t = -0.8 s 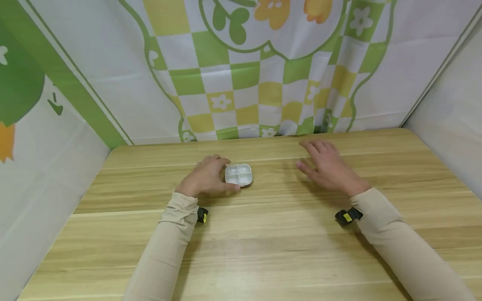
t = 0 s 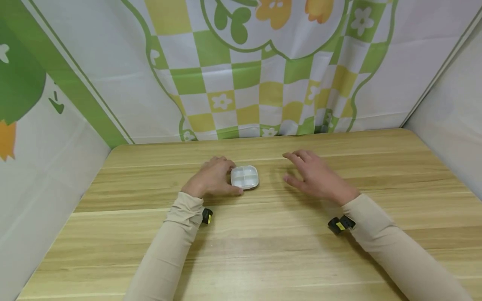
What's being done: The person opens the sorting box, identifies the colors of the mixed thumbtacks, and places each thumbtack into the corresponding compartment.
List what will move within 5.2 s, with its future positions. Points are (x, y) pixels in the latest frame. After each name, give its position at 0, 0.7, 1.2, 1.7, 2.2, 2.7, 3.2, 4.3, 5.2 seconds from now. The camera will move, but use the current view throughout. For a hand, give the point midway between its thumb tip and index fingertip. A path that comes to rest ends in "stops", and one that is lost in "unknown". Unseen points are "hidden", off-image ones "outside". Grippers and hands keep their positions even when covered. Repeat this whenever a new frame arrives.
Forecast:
white four-compartment sorting box with clear lid: (245, 177) (261, 186) (267, 188) stops
left hand: (233, 180) (248, 188) (254, 191) stops
right hand: (276, 166) (266, 179) (265, 188) (266, 192) (265, 192) (265, 191) (265, 191) (266, 188) (268, 181)

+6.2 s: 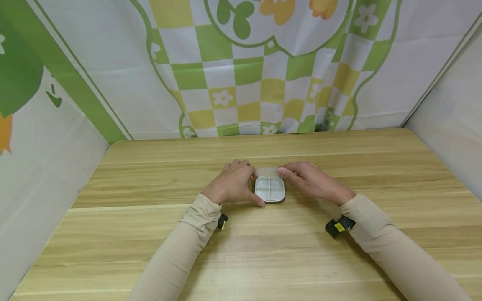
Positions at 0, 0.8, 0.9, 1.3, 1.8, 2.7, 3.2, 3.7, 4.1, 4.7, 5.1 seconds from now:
white four-compartment sorting box with clear lid: (270, 189) (270, 189) (270, 189) (270, 189) (270, 188) (270, 189) (266, 182) (263, 177) stops
left hand: (253, 192) (251, 189) (251, 189) (252, 190) (255, 188) (257, 189) (253, 183) (251, 178) stops
right hand: (271, 173) (275, 169) (276, 169) (276, 168) (276, 168) (275, 168) (282, 168) (292, 165) (298, 168) (305, 171) (306, 174)

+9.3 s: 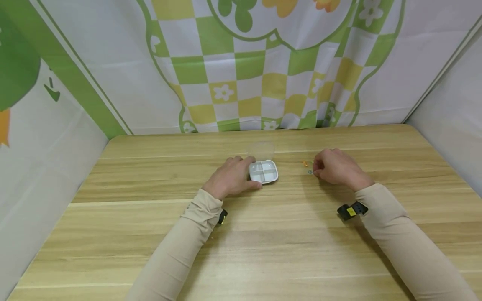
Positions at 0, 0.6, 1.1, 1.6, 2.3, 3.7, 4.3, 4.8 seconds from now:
blue-green thumbtack: (314, 172) (314, 171) (308, 168) (298, 167) (286, 169) (271, 172) stops
right hand: (308, 173) (308, 171) (301, 168) (292, 166) (283, 168) (267, 171) stops

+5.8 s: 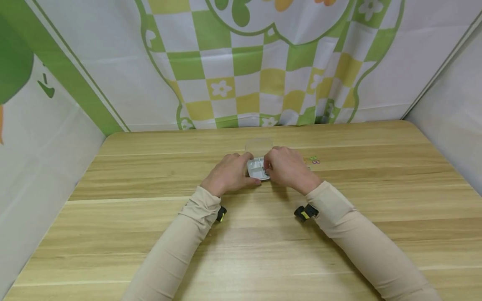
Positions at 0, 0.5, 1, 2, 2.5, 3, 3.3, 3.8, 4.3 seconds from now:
right hand: (261, 169) (262, 169) (262, 168) (265, 166) (275, 163) (286, 162) (290, 162) (297, 161) (301, 162)

